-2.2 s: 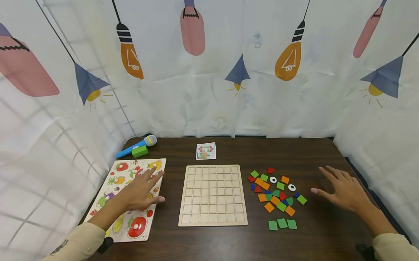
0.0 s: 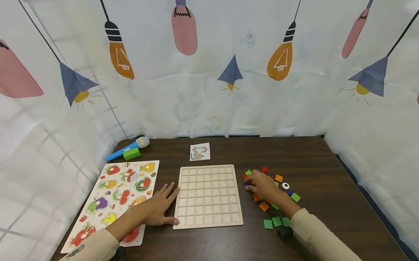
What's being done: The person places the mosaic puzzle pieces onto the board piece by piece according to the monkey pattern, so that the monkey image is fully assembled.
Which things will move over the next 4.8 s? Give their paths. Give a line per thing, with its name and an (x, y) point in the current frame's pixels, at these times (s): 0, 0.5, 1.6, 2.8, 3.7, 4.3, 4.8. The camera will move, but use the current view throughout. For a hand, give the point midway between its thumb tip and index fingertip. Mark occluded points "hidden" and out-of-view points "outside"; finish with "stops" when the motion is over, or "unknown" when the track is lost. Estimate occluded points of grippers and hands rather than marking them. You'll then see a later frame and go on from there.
blue semicircle tile: (246, 184) (244, 184) (241, 176) (229, 181) stops
right hand: (239, 187) (235, 187) (232, 180) (223, 184) (224, 185) (236, 177) (265, 175)

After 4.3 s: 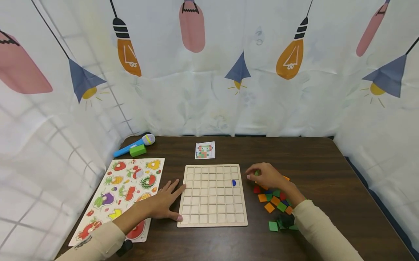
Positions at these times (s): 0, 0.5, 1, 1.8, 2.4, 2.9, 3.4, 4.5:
orange square tile: (287, 178) (287, 178) (286, 178) (285, 178) (276, 176) (263, 178) (250, 180) (229, 183)
right hand: (241, 177) (272, 176) (278, 180) (278, 178) (267, 178) (255, 179) (242, 183) (222, 185)

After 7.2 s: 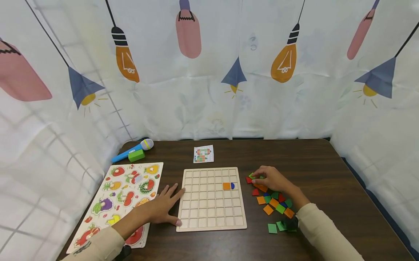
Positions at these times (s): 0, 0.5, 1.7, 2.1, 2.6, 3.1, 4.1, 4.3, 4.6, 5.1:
red quarter-circle tile: (249, 181) (248, 179) (244, 176) (240, 174) (236, 177) (227, 178) stops
right hand: (246, 181) (241, 182) (234, 180) (231, 179) (227, 178) (220, 180) (220, 180) (224, 178) (236, 175) (260, 173)

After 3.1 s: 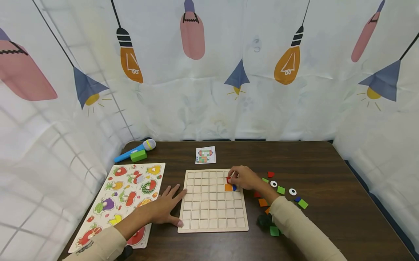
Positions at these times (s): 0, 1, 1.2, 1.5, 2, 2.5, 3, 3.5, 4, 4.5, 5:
red quarter-circle tile: (271, 174) (271, 174) (271, 174) (271, 174) (271, 174) (271, 175) (272, 175) (272, 174) (271, 173) (260, 176) (244, 188)
right hand: (222, 181) (222, 182) (226, 180) (238, 176) (262, 175) (265, 176) (266, 177) (265, 177) (264, 177) (252, 180) (237, 190)

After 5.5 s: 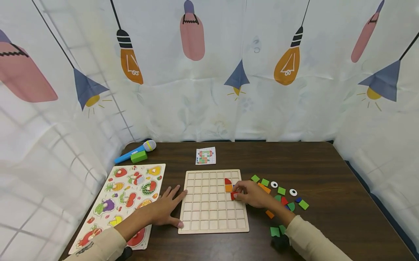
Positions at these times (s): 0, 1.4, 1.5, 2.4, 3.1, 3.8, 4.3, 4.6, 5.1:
right hand: (227, 197) (224, 198) (224, 198) (232, 192) (256, 184) (262, 182) (260, 183) (260, 183) (265, 201)

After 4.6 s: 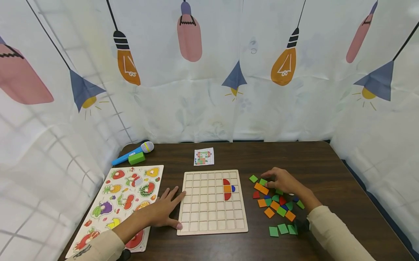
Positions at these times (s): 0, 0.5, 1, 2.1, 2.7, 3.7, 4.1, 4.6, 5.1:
green square tile: (274, 231) (274, 231) (273, 231) (259, 220) (232, 201) (220, 196) stops
right hand: (258, 183) (263, 201) (267, 234) (249, 226) (225, 205) (213, 200) (214, 200) (220, 194) (248, 187)

